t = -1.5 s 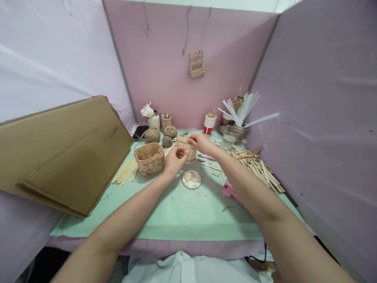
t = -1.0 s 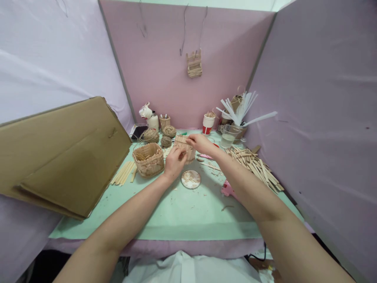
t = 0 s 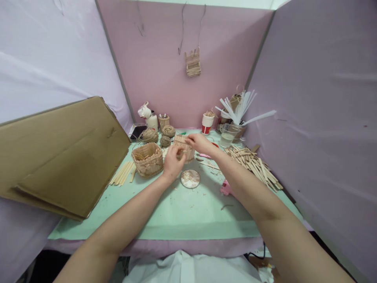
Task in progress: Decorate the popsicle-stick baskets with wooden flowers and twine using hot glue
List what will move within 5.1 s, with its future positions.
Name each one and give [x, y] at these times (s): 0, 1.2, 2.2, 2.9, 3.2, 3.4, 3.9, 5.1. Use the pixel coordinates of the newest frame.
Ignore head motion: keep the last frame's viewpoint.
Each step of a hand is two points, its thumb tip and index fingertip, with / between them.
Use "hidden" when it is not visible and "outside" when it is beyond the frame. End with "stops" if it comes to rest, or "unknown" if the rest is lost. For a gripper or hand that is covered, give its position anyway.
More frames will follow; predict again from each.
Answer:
left hand: [184, 154]/[184, 150] [184, 155]/[182, 156] [188, 156]/[175, 146] [187, 154]/[175, 147] unknown
right hand: [186, 140]/[189, 146] [186, 142]/[187, 148] [188, 137]/[190, 143] [194, 149]/[183, 139] [193, 148]/[183, 140] [193, 148]/[183, 140] [194, 149]/[183, 140] [203, 167]/[200, 168]

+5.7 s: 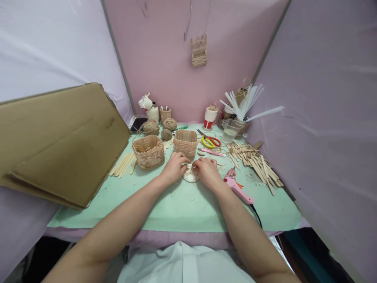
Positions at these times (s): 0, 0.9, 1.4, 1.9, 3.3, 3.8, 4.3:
pink hot glue gun: [234, 186] [234, 186] [234, 186] [235, 185] [217, 172] stops
left hand: [185, 165]/[191, 163] [192, 164]/[196, 160] stops
right hand: [195, 167]/[193, 168] [194, 162]/[191, 162] [204, 162]/[201, 159] [231, 179]/[234, 178] [218, 173]/[209, 179] stops

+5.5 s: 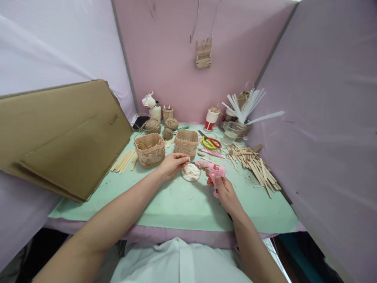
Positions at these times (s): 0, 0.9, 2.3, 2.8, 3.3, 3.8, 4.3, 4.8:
pink hot glue gun: [214, 171] [228, 179] [232, 182] stops
right hand: [216, 174]/[209, 182] [228, 178]/[228, 174] [191, 159]/[190, 160] [191, 160]/[190, 161] stops

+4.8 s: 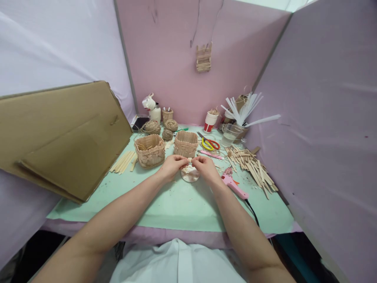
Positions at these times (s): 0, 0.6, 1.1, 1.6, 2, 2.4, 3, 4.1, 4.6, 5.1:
pink hot glue gun: [231, 182] [231, 182] [231, 182] [231, 182] [231, 182] [231, 182] [227, 180] [238, 172] [211, 172] [210, 171]
left hand: [192, 160]/[190, 163] [192, 161]/[190, 162] [191, 162]/[190, 163] [190, 160]/[189, 162] [191, 163]/[189, 164] [190, 164]/[188, 164] [190, 159]/[187, 161] [193, 168]/[194, 167] [190, 155]/[185, 159] [189, 156]/[186, 159]
right hand: [192, 160]/[192, 164] [192, 161]/[192, 164] [192, 162]/[192, 165] [193, 162]/[193, 165] [191, 164]/[191, 167] [191, 165]/[192, 167] [226, 179]/[230, 174] [240, 174]/[226, 174] [210, 176]/[202, 177] [210, 176]/[203, 180]

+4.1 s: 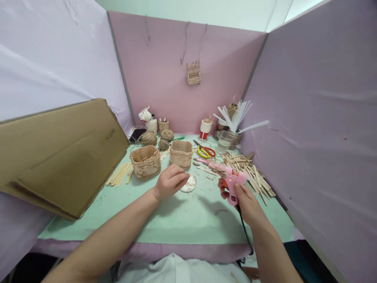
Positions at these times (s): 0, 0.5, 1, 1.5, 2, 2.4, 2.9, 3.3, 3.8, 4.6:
pink hot glue gun: [231, 179] [205, 181] [204, 180] [204, 180] [205, 180] [205, 181] [214, 185] [227, 194] stops
left hand: [188, 178]/[188, 176] [184, 165]/[181, 168] [184, 166]/[181, 169] [184, 166]/[181, 169] [184, 165]/[182, 169] [185, 165]/[182, 169] [184, 165]/[180, 168] [186, 168]/[184, 169] [186, 168]/[186, 169] [186, 166]/[187, 163]
right hand: [233, 181]/[221, 182] [204, 185]/[198, 186] [204, 185]/[199, 189] [204, 184]/[199, 188] [204, 184]/[199, 185] [203, 185]/[199, 186] [215, 188]/[216, 187] [210, 176]/[208, 173] [189, 170]/[190, 172] [192, 167]/[192, 170]

